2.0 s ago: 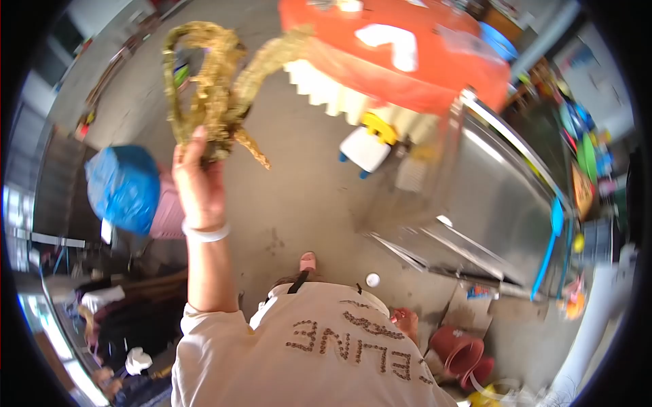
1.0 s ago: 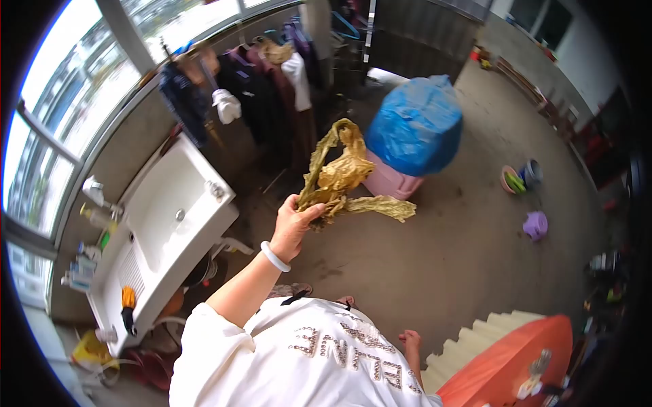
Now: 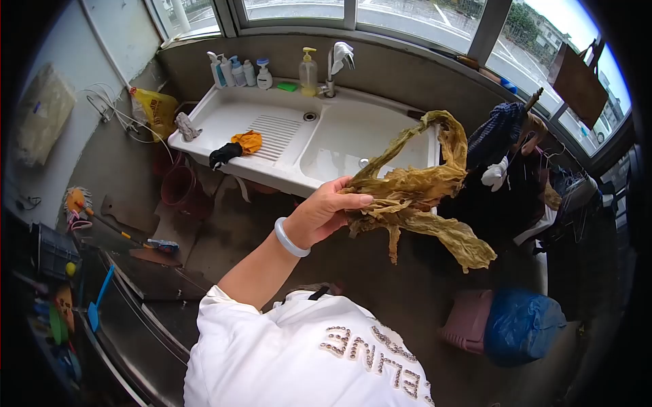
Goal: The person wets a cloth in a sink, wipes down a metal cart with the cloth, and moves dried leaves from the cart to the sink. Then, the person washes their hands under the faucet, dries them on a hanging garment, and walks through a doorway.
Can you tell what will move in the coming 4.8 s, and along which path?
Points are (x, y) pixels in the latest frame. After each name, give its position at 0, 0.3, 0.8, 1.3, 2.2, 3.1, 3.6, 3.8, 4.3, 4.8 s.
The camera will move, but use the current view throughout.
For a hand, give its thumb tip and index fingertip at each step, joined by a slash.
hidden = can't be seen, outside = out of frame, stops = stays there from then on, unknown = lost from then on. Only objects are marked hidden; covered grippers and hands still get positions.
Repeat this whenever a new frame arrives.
bunch of dried yellow leaves: (413, 191) (286, 129) (193, 81) (222, 131) stops
left hand: (369, 198)/(375, 183) (242, 145)/(251, 135) (180, 94)/(182, 89) (215, 145)/(207, 134) (284, 103)/(285, 104) (358, 86)/(365, 95) (373, 88)/(374, 93) (366, 91)/(367, 96) (365, 85)/(370, 93) (375, 96)/(374, 99)
right hand: (394, 351)/(394, 350) (415, 334)/(414, 334) (359, 283)/(360, 282) (347, 257)/(347, 257) (316, 95)/(320, 92) (355, 93)/(359, 96) (351, 101)/(355, 104) (350, 101)/(353, 104) (360, 95)/(360, 98) (349, 79)/(346, 81)

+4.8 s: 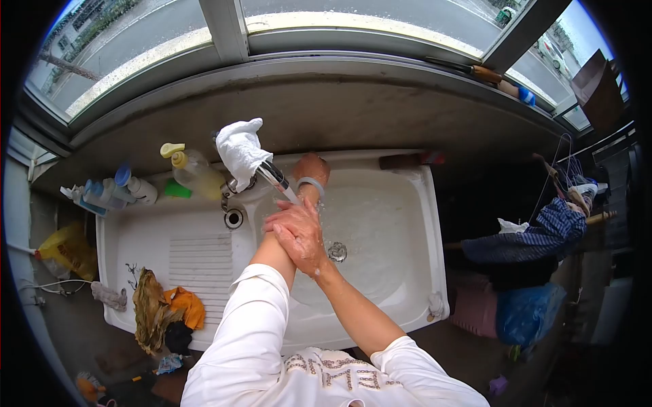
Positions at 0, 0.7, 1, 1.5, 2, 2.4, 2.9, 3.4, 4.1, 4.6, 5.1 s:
blue striped garment: (532, 236) (532, 236) (532, 236) (532, 236) (532, 236) (531, 233) (547, 253) (568, 251) (565, 260) stops
left hand: (319, 160)/(318, 164) (305, 208)/(307, 194) (244, 203)/(224, 191) (250, 200)/(246, 190) (273, 294)/(272, 286) (312, 296)/(305, 284) (497, 300)/(494, 287) (522, 311)/(526, 307) (537, 295)/(548, 290) (538, 273)/(539, 269) (540, 261)/(554, 263)
right hand: (278, 231)/(270, 225) (291, 202)/(288, 191) (306, 231)/(305, 220) (339, 286)/(337, 274) (377, 313)/(372, 308) (462, 273)/(466, 270) (496, 298)/(498, 296) (586, 297)/(580, 308) (560, 262)/(563, 254) (548, 240)/(550, 235) (573, 250)/(579, 247)

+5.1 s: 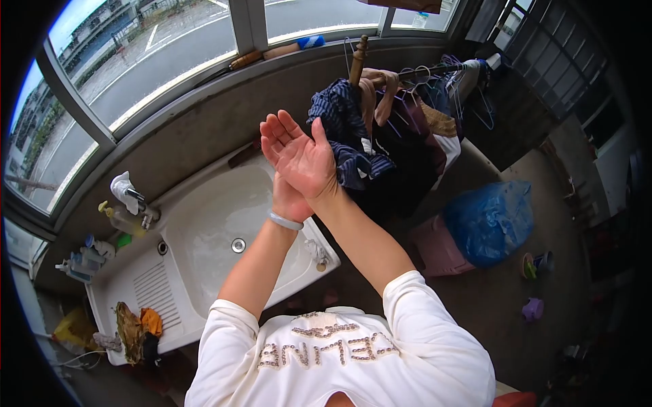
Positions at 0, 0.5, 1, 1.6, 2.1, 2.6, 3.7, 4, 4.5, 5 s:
blue striped garment: (343, 132) (351, 136) (333, 128) (334, 142) (326, 132) (286, 158) (321, 128) (322, 126) (327, 154) (321, 141)
left hand: (291, 150)/(316, 141) (319, 161)/(343, 162) (309, 163)/(339, 156) (267, 150)/(280, 156) (250, 87)/(256, 82) (267, 37)/(265, 25) (321, 168)/(315, 148) (316, 173)/(313, 159) (288, 182)/(297, 186) (318, 235)/(317, 230)
right hand: (319, 114)/(282, 108) (331, 93)/(306, 84) (336, 164)/(332, 142) (348, 176)/(341, 171) (329, 172)/(301, 166) (326, 163)/(300, 159) (299, 168)/(297, 165) (329, 152)/(309, 153) (352, 240)/(345, 224) (537, 270)/(536, 257)

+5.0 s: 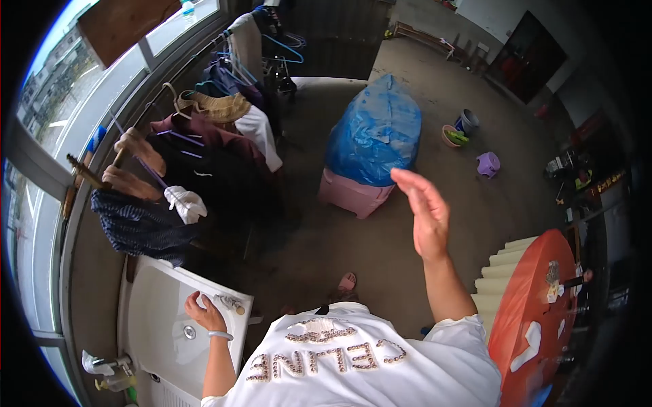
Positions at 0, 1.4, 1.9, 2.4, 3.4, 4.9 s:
left hand: (204, 297)/(200, 294) (498, 156)/(497, 157) (474, 150)/(474, 151) (523, 146)/(522, 146) (541, 156)/(541, 155) (568, 158)/(566, 158)
right hand: (414, 195)/(403, 178) (595, 143)/(596, 138) unknown

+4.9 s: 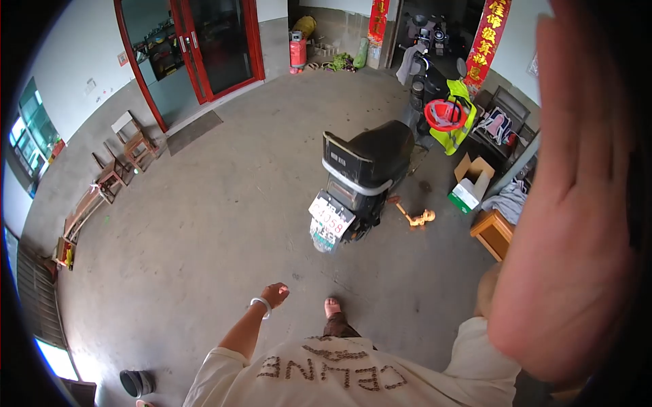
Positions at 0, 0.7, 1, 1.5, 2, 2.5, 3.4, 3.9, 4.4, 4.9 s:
red-framed sliding screen door: (186, 46) (186, 46) (186, 46) (186, 46) (186, 46) (186, 46) (188, 40) (185, 40) (176, 42) (174, 40)
left hand: (287, 292)/(285, 290) (210, 274)/(212, 277) (195, 198)/(197, 197) (190, 154)/(189, 156) (178, 121)/(176, 123) (186, 75)/(186, 76) (187, 50)/(188, 47) (182, 53)/(184, 50) (169, 61)/(169, 57) (164, 65)/(161, 61)

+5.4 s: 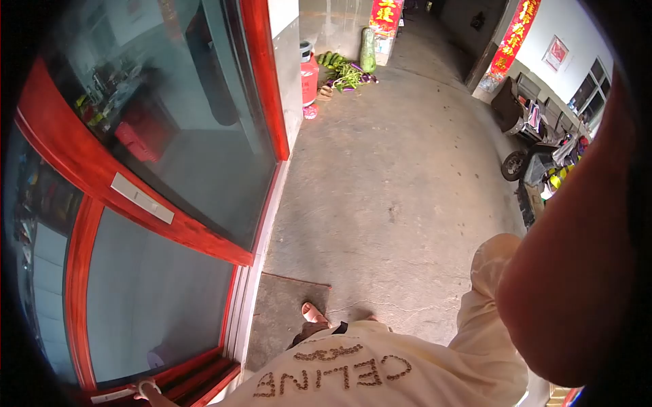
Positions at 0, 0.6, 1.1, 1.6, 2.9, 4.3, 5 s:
red-framed sliding screen door: (81, 285) (82, 268) hidden hidden hidden hidden hidden
left hand: (152, 385)/(138, 379) (334, 314)/(328, 307) (398, 294)/(389, 293) (482, 252)/(476, 250) (559, 283)/(557, 284) (597, 256)/(596, 255) (596, 222)/(596, 221)

